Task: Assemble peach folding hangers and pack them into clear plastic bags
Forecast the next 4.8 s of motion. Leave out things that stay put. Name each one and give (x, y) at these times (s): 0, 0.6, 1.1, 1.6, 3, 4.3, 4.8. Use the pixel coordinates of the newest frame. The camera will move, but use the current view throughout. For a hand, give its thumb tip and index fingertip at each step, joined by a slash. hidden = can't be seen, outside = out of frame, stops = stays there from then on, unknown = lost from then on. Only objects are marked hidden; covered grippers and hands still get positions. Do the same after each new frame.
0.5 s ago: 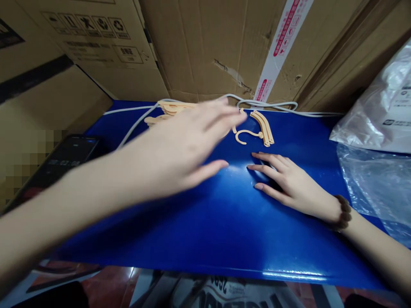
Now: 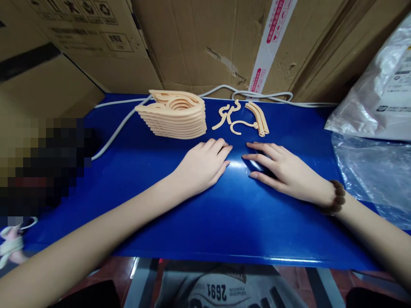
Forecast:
peach hanger arm: (258, 117) (258, 117) (258, 117) (256, 117) (255, 147) (232, 168) (234, 169)
peach hanger arm: (263, 116) (263, 116) (263, 116) (262, 117) (271, 151) (247, 164) (240, 170)
left hand: (228, 161)/(230, 147) (228, 163)/(231, 148) (227, 164)/(230, 148) (227, 165)/(231, 149) (229, 166)/(235, 150) (238, 187)/(241, 168) (240, 188)/(236, 172)
right hand: (252, 175)/(243, 157) (254, 165)/(249, 145) (255, 158)/(255, 136) (255, 158)/(257, 133) (249, 185)/(244, 173) (256, 167)/(248, 156) (256, 170)/(245, 155)

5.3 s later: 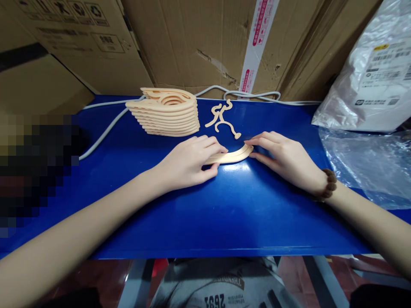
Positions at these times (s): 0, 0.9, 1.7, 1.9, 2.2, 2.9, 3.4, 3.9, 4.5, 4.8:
peach hanger hook: (227, 124) (225, 123) (249, 98) (230, 108) (215, 117) (215, 127) (240, 133) (246, 135) (256, 127) (268, 116)
peach hanger arm: (230, 155) (231, 158) (223, 173) (223, 173) (220, 177) (229, 157) (220, 180) (218, 183) (222, 171) (220, 168)
peach hanger arm: (235, 159) (235, 162) (230, 175) (230, 175) (229, 174) (236, 160) (230, 176) (258, 163) stops
small peach hanger clip: (215, 115) (215, 115) (215, 115) (215, 115) (215, 115) (204, 152) (209, 137) stops
small peach hanger clip: (224, 109) (224, 109) (224, 109) (224, 109) (224, 109) (214, 149) (221, 136) stops
left hand: (216, 163)/(225, 155) (222, 166)/(229, 160) (233, 171)/(236, 159) (230, 167)/(235, 161) (229, 164)/(234, 160) (236, 183)/(241, 181) (231, 165)/(229, 163) (232, 164)/(219, 164) (226, 169)/(220, 168) (223, 165)/(219, 169)
right hand: (253, 153)/(246, 145) (229, 127)/(241, 131) (243, 111)/(246, 115) (233, 109)/(231, 111) (220, 119)/(211, 116) (219, 134)/(214, 142) (244, 141)/(251, 153) (245, 157)/(253, 150) (242, 141)/(252, 146) (270, 117)/(262, 138)

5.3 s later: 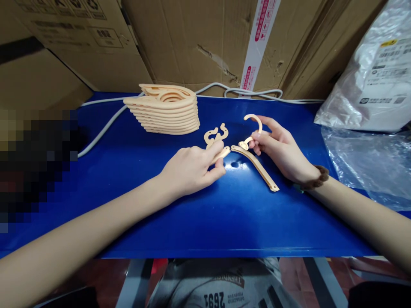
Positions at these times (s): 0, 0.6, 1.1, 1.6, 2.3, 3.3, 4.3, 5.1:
peach hanger arm: (215, 159) (221, 158) (223, 155) (225, 156) (212, 157) (212, 156) (210, 159) (210, 160)
left hand: (217, 160)/(218, 157) (229, 158)/(221, 161) (229, 158)/(229, 160) (231, 162)/(234, 155) (230, 163)/(228, 155) (229, 162)/(231, 152) (231, 165)/(228, 156) (230, 166)/(228, 160)

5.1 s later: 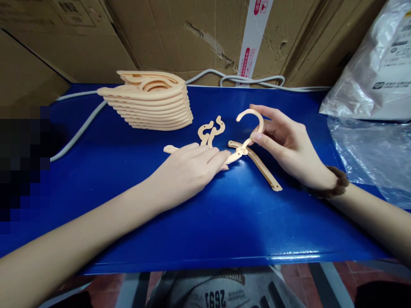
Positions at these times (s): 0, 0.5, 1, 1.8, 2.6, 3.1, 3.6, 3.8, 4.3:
right hand: (251, 136)/(247, 109) (250, 138)/(245, 111) (253, 131)/(253, 110) (249, 138)/(245, 114) (249, 137)/(249, 116) (250, 135)/(249, 113) (249, 137)/(248, 115) (248, 139)/(247, 118) (246, 140)/(243, 119)

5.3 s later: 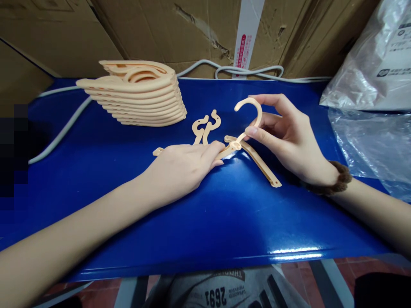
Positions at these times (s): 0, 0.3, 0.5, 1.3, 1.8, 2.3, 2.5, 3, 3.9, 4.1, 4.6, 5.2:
peach hanger hook: (258, 112) (259, 111) (257, 112) (251, 121) (247, 116) (222, 116) (219, 117) (222, 118) (218, 115) (221, 118) (227, 125) (220, 118)
peach hanger arm: (199, 158) (199, 158) (199, 157) (200, 155) (200, 168) (191, 172) (189, 172) (191, 173) (187, 172) (188, 173) (190, 176) (187, 181)
peach hanger arm: (258, 158) (258, 158) (258, 158) (258, 158) (258, 158) (249, 151) (248, 146) (249, 153) (250, 153) (246, 158) (246, 157) (244, 162)
left hand: (224, 160)/(217, 153) (225, 159)/(216, 155) (225, 159)/(215, 156) (224, 160)/(221, 151) (218, 169)/(225, 158) (221, 148)/(217, 154) (219, 147)/(217, 150) (217, 151)/(222, 148) (221, 141)/(221, 146) (220, 142)/(223, 145) (224, 149)/(228, 150) (222, 150)/(220, 151)
right hand: (246, 131)/(247, 102) (245, 132)/(245, 99) (246, 131)/(242, 96) (243, 133)/(236, 106) (236, 149)/(238, 107) (247, 148)/(249, 150) (244, 145)/(243, 146) (239, 157)/(235, 156) (243, 156)/(233, 153) (238, 159)/(233, 158) (238, 159)/(239, 159) (236, 165)/(232, 166)

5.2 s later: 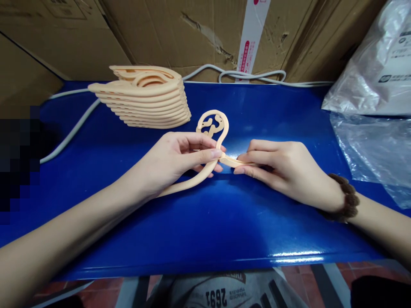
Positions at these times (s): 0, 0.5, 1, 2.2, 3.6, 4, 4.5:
peach hanger hook: (225, 122) (225, 121) (227, 121) (239, 136) (236, 132) (237, 132) (248, 132)
peach hanger arm: (192, 182) (192, 181) (194, 179) (184, 162) (186, 164) (217, 177) (234, 168)
peach hanger arm: (248, 165) (248, 168) (248, 167) (252, 155) (244, 139) (245, 129) (250, 125)
left hand: (226, 153)/(224, 154) (227, 151)/(225, 153) (227, 149)/(227, 146) (223, 166)/(218, 161) (228, 170)/(220, 166) (233, 186)/(229, 171) (227, 172)/(229, 165)
right hand: (239, 168)/(236, 169) (236, 168)/(238, 175) (233, 168)/(241, 180) (239, 165)/(247, 159) (252, 155)/(233, 147) (252, 146)/(245, 150) (263, 140)/(255, 141)

